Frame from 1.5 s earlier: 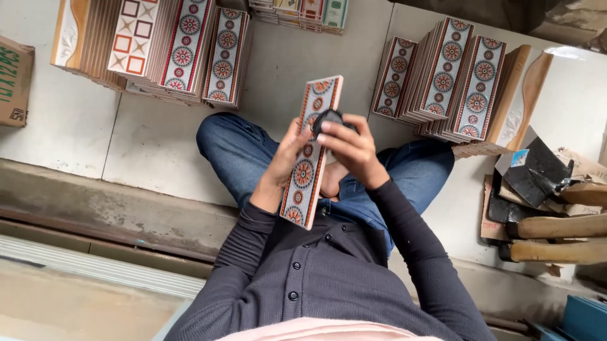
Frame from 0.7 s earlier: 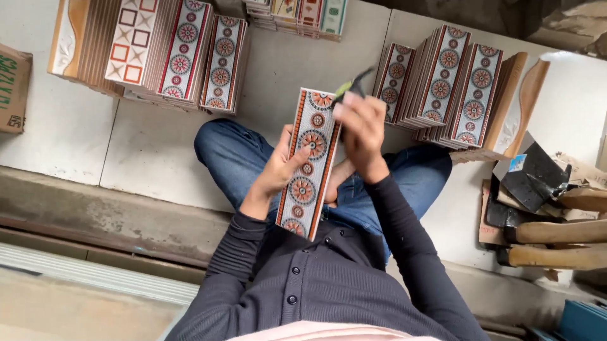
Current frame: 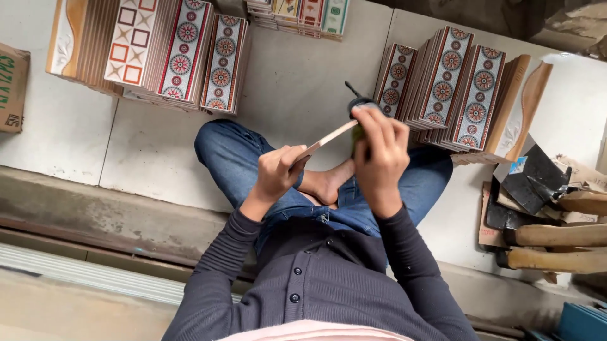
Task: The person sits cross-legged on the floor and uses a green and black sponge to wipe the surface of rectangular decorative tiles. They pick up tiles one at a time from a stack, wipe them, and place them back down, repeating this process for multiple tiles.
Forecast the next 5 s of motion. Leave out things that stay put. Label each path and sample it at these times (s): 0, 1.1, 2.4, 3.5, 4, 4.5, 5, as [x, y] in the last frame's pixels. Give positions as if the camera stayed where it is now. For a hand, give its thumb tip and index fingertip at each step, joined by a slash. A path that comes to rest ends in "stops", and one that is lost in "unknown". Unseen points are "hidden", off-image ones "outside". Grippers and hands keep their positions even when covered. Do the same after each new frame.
orange medallion patterned tile: [321, 147] [331, 166] [341, 140] [318, 153] [310, 133] [302, 123] [295, 117]
green and black wiping sponge: [360, 118] [369, 159] [358, 135] [371, 142] [315, 173] [347, 177] [304, 179]
left hand: [307, 156]/[304, 148] [324, 167]/[321, 150] [322, 179]/[340, 133] [311, 166]/[325, 128] [295, 133]/[317, 126] [277, 119]/[303, 97] [267, 122]/[299, 99]
right hand: [370, 133]/[355, 109] [384, 146]/[382, 133] [348, 150]/[340, 138] [401, 133]/[400, 114] [316, 185]/[303, 168] [360, 163]/[351, 148] [304, 185]/[294, 174]

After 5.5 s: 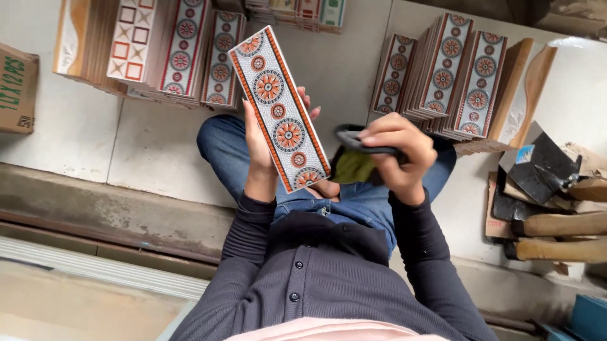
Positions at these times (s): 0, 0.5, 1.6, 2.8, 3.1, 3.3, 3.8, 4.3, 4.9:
orange medallion patterned tile: [279, 111] [292, 99] [289, 108] [332, 124] [361, 90] [384, 77] [391, 66] stops
green and black wiping sponge: [358, 157] [296, 136] [328, 168] [363, 172] [359, 178] [361, 154] [363, 135] [371, 127] [367, 134]
left hand: [243, 99]/[289, 84] [277, 114]/[304, 96] [278, 100]/[269, 99] [354, 136]/[322, 102] [388, 95]/[349, 77] [385, 70]/[371, 63] [385, 58]/[380, 53] [386, 64]/[386, 51] [376, 66]/[372, 51]
right hand: [370, 146]/[363, 142] [294, 143]/[289, 111] [332, 156]/[333, 142] [368, 158]/[352, 153] [374, 151]/[367, 146] [377, 128]/[376, 129] [384, 119]/[378, 125] [395, 108]/[388, 119] [379, 106]/[375, 113]

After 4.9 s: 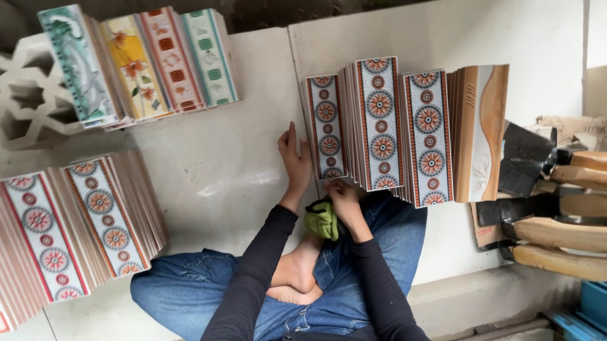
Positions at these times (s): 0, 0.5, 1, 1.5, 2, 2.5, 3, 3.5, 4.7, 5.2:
orange medallion patterned tile: [107, 220] [107, 220] [114, 220] [126, 236] [224, 329] [266, 322] [253, 327] outside outside [267, 291]
green and black wiping sponge: [323, 220] [225, 263] [177, 266] [183, 291] outside outside outside outside outside outside
left hand: [302, 139]/[291, 123] [137, 257]/[97, 260] [156, 267]/[99, 273] [168, 288]/[106, 300] outside/[210, 332] outside/[261, 328] outside outside outside [235, 326]/[260, 294]
right hand: [325, 182]/[324, 186] [191, 242]/[200, 223] [130, 254]/[148, 241] [136, 276]/[140, 254] outside outside outside outside outside outside

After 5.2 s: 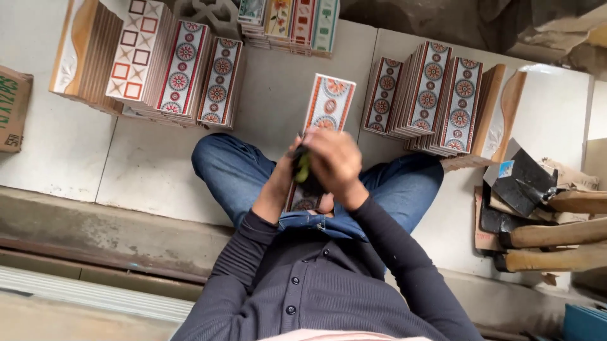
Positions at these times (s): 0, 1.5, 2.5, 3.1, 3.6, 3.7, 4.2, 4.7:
orange medallion patterned tile: [320, 144] [316, 157] [311, 167] [311, 163] [311, 161] [311, 163] [290, 141] [290, 133]
green and black wiping sponge: [306, 168] [318, 132] [364, 90] [308, 134] [295, 136] [302, 128] [291, 150] [300, 146]
left hand: [300, 137]/[322, 131] [323, 160]/[313, 123] [319, 186]/[326, 161] [315, 189]/[315, 159] [315, 187]/[315, 155] [313, 185]/[314, 148] [271, 137]/[300, 123] [268, 128]/[301, 110]
right hand: [307, 152]/[302, 142] [305, 142]/[306, 121] [368, 79]/[367, 62] [290, 157]/[288, 133] [285, 145]/[277, 128] [290, 123]/[286, 104] [279, 158]/[277, 140] [292, 146]/[293, 126]

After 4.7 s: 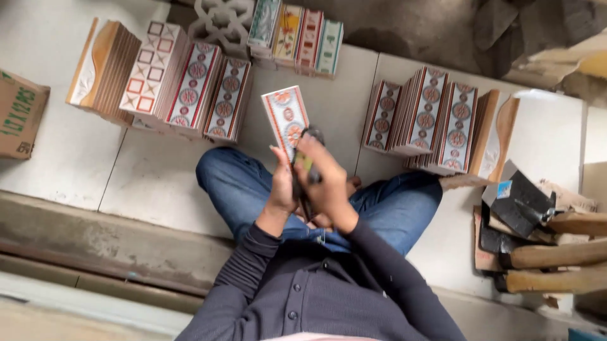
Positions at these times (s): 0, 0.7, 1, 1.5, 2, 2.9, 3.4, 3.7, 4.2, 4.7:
orange medallion patterned tile: [297, 152] [272, 126] [287, 139] [293, 151] [322, 178] [320, 172] [297, 149] [303, 138] [307, 156] [307, 168]
green and black wiping sponge: [306, 164] [300, 182] [308, 172] [309, 174] [325, 133] [350, 136] [326, 188] [328, 176] [301, 176] [304, 153]
left hand: [276, 146]/[308, 130] [255, 134]/[266, 109] [270, 144]/[280, 121] [275, 152]/[290, 131] [305, 161]/[329, 155] [306, 158]/[314, 166] [278, 136]/[290, 136] [324, 149]/[282, 129] [282, 160]/[315, 153] [287, 158]/[310, 149]
right hand: [298, 164]/[300, 145] [288, 192]/[285, 177] [298, 174]/[294, 159] [303, 168]/[305, 148] [319, 130]/[318, 116] [350, 115]/[356, 104] [313, 170]/[316, 157] [319, 164]/[323, 147] [288, 180]/[287, 167] [299, 150]/[297, 137]

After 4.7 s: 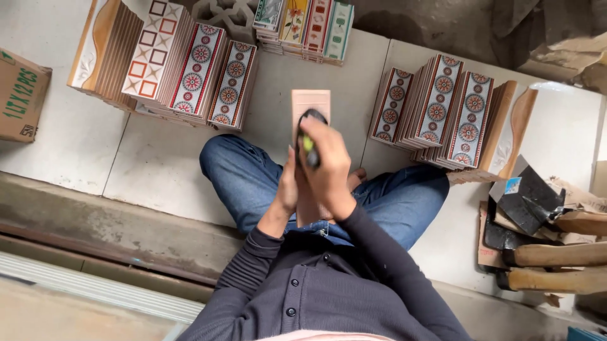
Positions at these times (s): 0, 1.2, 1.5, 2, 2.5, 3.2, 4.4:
orange medallion patterned tile: [311, 156] [327, 158] [315, 152] [330, 164] [288, 125] [297, 124] [301, 147]
green and black wiping sponge: [309, 140] [328, 138] [314, 152] [338, 133] [309, 186] [370, 161] [301, 151]
left hand: [292, 145]/[315, 136] [311, 164]/[320, 145] [302, 152]/[311, 138] [313, 159]/[334, 148] [271, 118]/[294, 108] [269, 128]/[295, 107] [283, 135]/[300, 120]
right hand: [304, 137]/[303, 124] [321, 126]/[319, 117] [309, 144]/[308, 135] [337, 117]/[334, 110] [290, 200]/[304, 168] [372, 153]/[386, 137] [288, 174]/[294, 140]

